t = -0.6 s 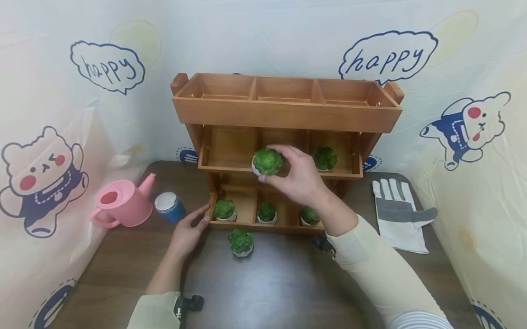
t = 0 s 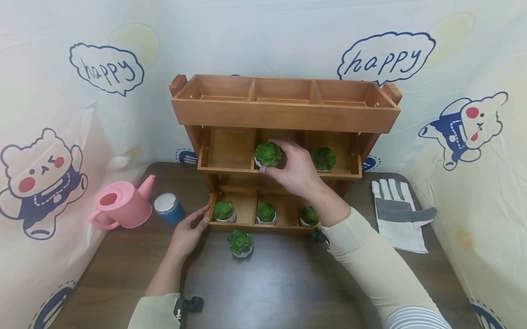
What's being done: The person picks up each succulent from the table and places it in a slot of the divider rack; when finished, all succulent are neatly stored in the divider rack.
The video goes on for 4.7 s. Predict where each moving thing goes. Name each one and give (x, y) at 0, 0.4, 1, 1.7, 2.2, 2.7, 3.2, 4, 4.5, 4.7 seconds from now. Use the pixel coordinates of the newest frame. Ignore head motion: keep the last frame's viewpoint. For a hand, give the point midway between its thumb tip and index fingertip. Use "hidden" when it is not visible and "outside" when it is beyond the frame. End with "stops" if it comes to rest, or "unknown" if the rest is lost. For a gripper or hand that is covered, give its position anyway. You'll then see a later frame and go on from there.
right hand: (257, 155) (257, 156) (263, 157) (270, 165) (263, 180) (253, 196) (247, 209) (238, 234) (235, 240) (233, 241)

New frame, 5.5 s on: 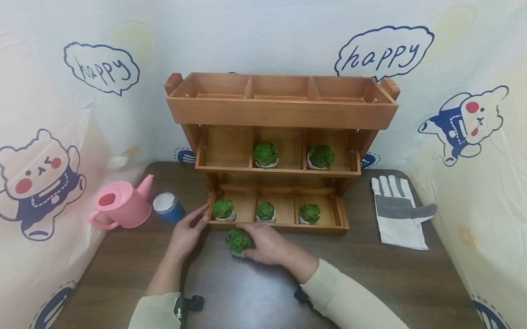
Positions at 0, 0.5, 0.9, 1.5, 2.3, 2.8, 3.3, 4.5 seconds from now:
green succulent in white pot: (238, 242) (238, 242) (237, 235) (235, 222) (223, 206) (219, 193) (215, 181) (214, 150)
right hand: (231, 240) (231, 238) (230, 232) (227, 219) (216, 204) (212, 191) (208, 179) (207, 151)

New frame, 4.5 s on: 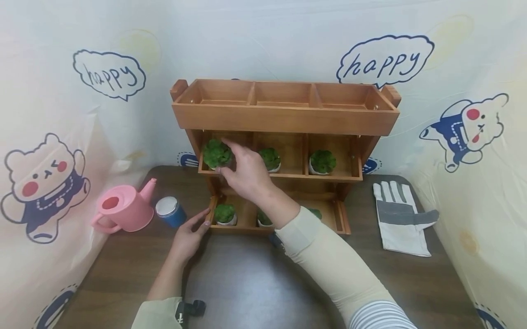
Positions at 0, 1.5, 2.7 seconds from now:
right hand: (211, 155) (227, 166) (254, 192)

